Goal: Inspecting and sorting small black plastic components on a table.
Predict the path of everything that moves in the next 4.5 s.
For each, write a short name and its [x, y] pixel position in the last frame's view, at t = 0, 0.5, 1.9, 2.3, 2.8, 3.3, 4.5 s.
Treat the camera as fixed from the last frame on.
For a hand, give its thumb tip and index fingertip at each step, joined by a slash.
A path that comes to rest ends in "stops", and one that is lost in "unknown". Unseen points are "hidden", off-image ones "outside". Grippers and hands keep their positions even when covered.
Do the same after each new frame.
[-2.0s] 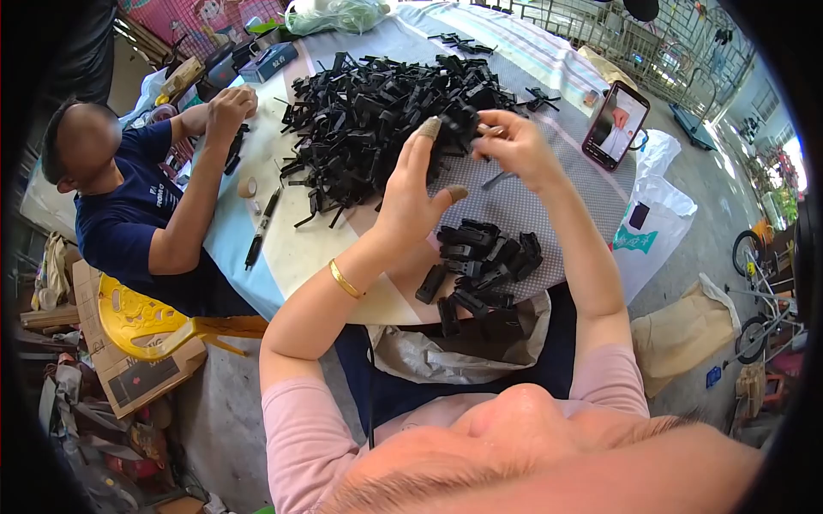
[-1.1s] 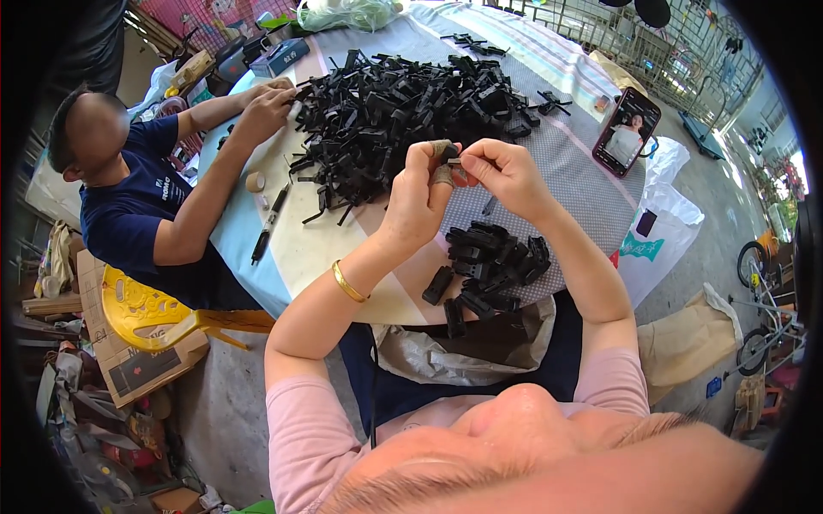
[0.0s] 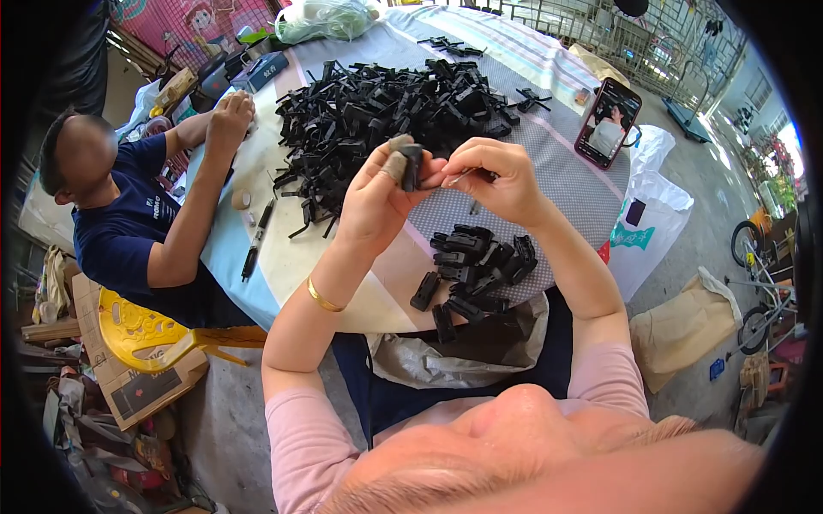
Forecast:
thin metal trimming tool: [460, 175] [446, 166] [507, 144] [460, 181] [443, 162] stops
black plastic component: [410, 167] [429, 167] [457, 221] stops
black plastic component: hidden hidden [500, 131] [445, 189] [425, 163] stops
left hand: [395, 156]/[409, 140] [439, 184]/[435, 157] [465, 208]/[469, 188] [423, 165]/[454, 165] [435, 181]/[419, 149] [434, 180]/[424, 171] [441, 184]/[436, 157]
right hand: [444, 185]/[446, 171] [448, 154]/[443, 168] [510, 148]/[503, 137] [456, 194]/[442, 178] [450, 162]/[446, 169] [441, 173]/[435, 180] [446, 162]/[439, 170]

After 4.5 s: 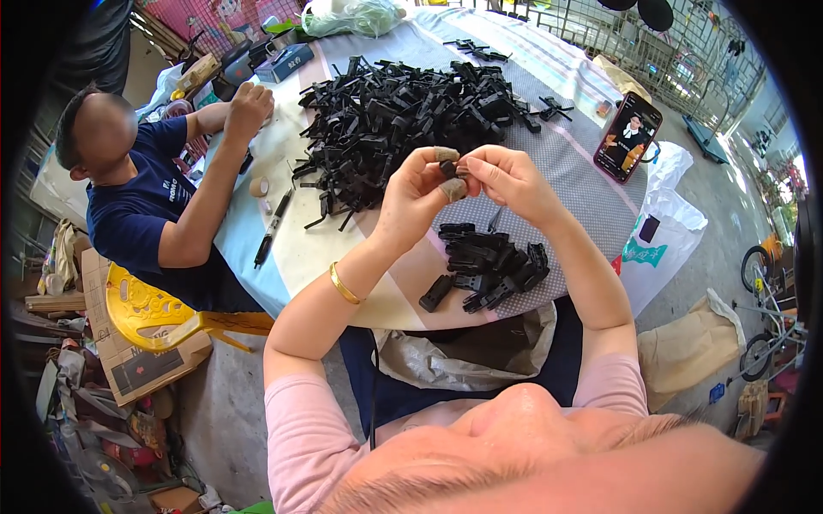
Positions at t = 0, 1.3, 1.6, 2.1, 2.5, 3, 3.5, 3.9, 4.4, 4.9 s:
thin metal trimming tool: [464, 170] [491, 124] [493, 123] [502, 126] [481, 160] [465, 180] [465, 156] [448, 169] [453, 170] [467, 170]
black plastic component: [447, 168] [464, 211] [473, 218] [477, 219] [479, 228] stops
black plastic component: hidden hidden hidden [486, 135] [462, 157] [451, 188] [443, 158] [438, 162] [440, 167] [421, 152]
left hand: [461, 186]/[457, 159] [463, 220]/[478, 208] [468, 227]/[495, 205] [472, 224]/[497, 191] [450, 186]/[465, 154] [429, 175]/[462, 163] [445, 181]/[444, 135] [444, 180]/[435, 156] [441, 177]/[433, 165] [411, 147]/[421, 128]
right hand: [467, 165]/[460, 172] [484, 129]/[493, 117] [487, 126]/[494, 118] [496, 130]/[502, 127] [473, 166]/[467, 147] [466, 191]/[455, 170] [474, 152]/[463, 148] [455, 170]/[451, 176] [453, 170]/[448, 182] [457, 178]/[461, 170]

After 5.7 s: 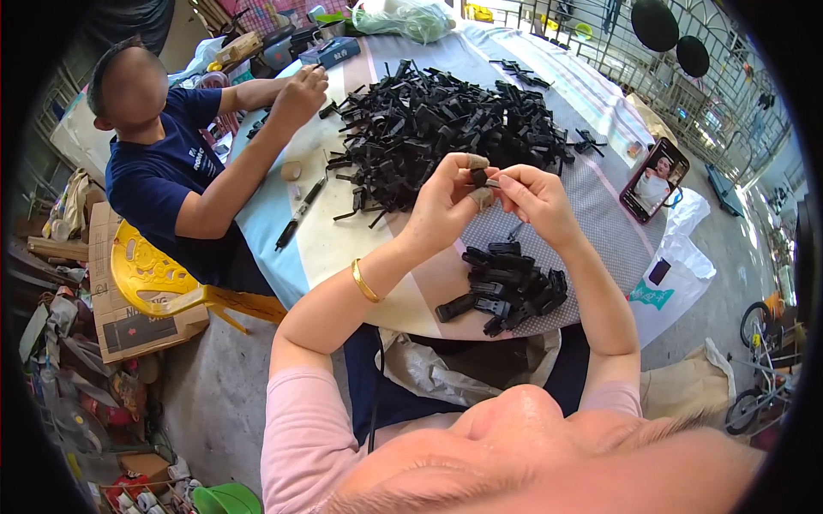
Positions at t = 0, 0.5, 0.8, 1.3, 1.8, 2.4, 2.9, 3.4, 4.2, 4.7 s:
thin metal trimming tool: [494, 184] [488, 185] [546, 148] [555, 148] [501, 188] [495, 182] [492, 186] [491, 186] [507, 205] [498, 177]
black plastic component: [478, 177] [479, 188] [501, 227] [505, 247] [520, 246] stops
black plastic component: hidden hidden hidden [548, 147] [488, 186] [487, 178] [482, 180] [483, 182] [485, 192] [480, 182]
left hand: [485, 195]/[482, 167] [485, 193]/[479, 182] [500, 242]/[513, 211] [516, 255]/[527, 233] [495, 206]/[487, 147] [485, 197]/[474, 159] [488, 198]/[473, 169] [480, 194]/[479, 176] [475, 182]/[488, 163] [489, 198]/[486, 172]
right hand: [501, 181]/[486, 179] [492, 190]/[483, 196] [543, 146]/[549, 140] [555, 150]/[559, 152] [492, 193]/[496, 202] [504, 179]/[495, 187] [501, 182]/[493, 190] [493, 186]/[489, 196] [497, 202]/[500, 190] [506, 175]/[495, 177]

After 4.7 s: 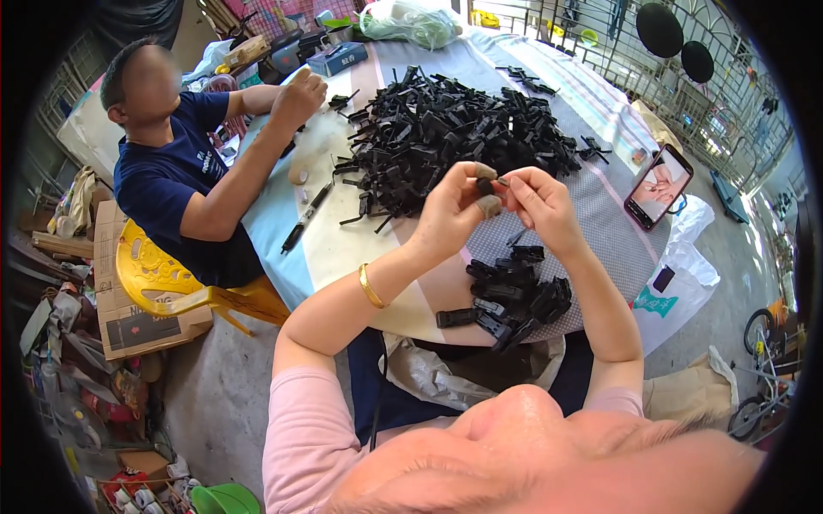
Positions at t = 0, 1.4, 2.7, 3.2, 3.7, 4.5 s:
thin metal trimming tool: [503, 182] [560, 161] [513, 207] [496, 191] [491, 199] [531, 187]
black plastic component: [485, 186] [523, 259] stops
black plastic component: hidden [550, 157] [493, 194] [477, 186] [479, 196] [516, 206]
left hand: [493, 203]/[491, 177] [524, 274]/[530, 253] [502, 225]/[485, 169] [489, 202]/[482, 176] [488, 205]/[483, 190] [500, 230]/[504, 194]
right hand: [510, 181]/[500, 183] [554, 165]/[563, 154] [507, 215]/[507, 210] [507, 190]/[490, 188] [497, 199]/[485, 201] [523, 194]/[516, 185]

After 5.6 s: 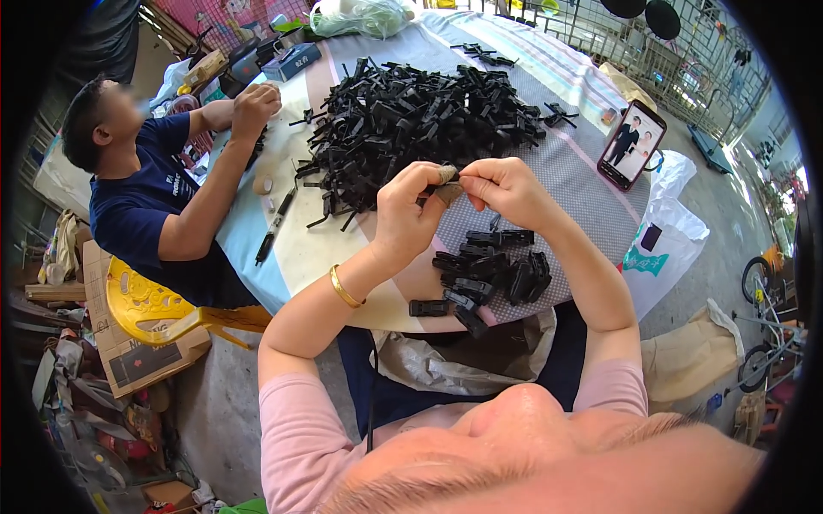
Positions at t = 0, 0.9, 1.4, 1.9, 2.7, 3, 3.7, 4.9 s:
thin metal trimming tool: [460, 179] [485, 159] [463, 177] [460, 169] [480, 180] [471, 170] [457, 172] [499, 132]
black plastic component: [446, 181] [460, 138] [434, 154] [448, 162] [445, 173] [460, 174] [439, 171] [478, 231]
left hand: [447, 189]/[442, 170] [459, 184]/[448, 139] [438, 172]/[437, 136] [448, 181]/[442, 163] [436, 167]/[447, 144] [468, 200]/[468, 159] [450, 182]/[444, 165] [472, 234]/[485, 221]
right hand: [463, 183]/[459, 189] [476, 162]/[476, 153] [462, 181]/[463, 175] [460, 172]/[455, 176] [466, 187]/[472, 171] [455, 178]/[466, 172] [455, 175]/[449, 183] [501, 136]/[495, 121]

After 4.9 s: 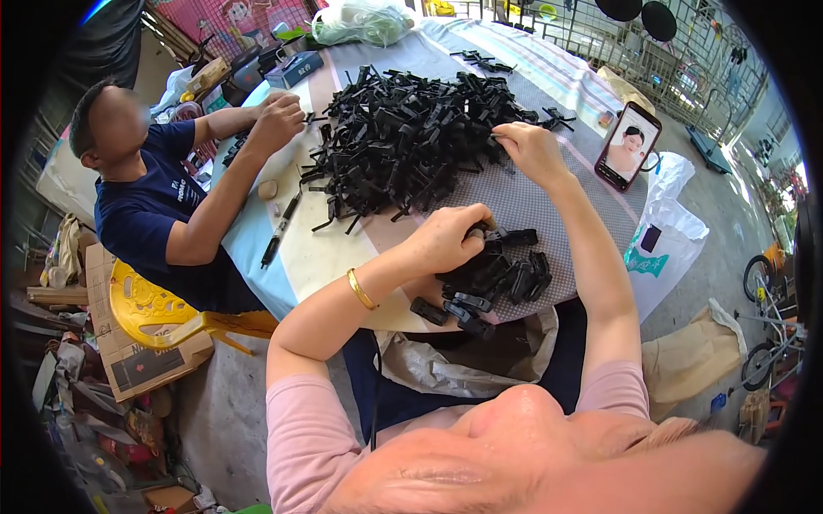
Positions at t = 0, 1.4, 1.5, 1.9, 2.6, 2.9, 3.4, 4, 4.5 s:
thin metal trimming tool: [498, 136] [473, 191] [471, 190] [467, 168] [456, 177] [472, 167] [477, 169] [456, 173] [499, 137]
black plastic component: [494, 145] [441, 161] [447, 168] [452, 171] [445, 173] [423, 148] [459, 178] [441, 174] [462, 192]
left hand: [473, 235]/[485, 222] [437, 180]/[430, 142] [442, 188]/[438, 146] [455, 189]/[445, 156] [442, 186]/[438, 171] [424, 158]/[422, 140] [457, 198]/[460, 159] [450, 189]/[444, 165] [470, 207]/[462, 171]
right hand: [500, 140]/[493, 126] [459, 195]/[461, 185] [456, 196]/[461, 185] [465, 168]/[464, 177] [456, 181]/[452, 194] [458, 182]/[461, 169] [460, 181]/[464, 173] [459, 177]/[451, 181] [498, 135]/[495, 135]

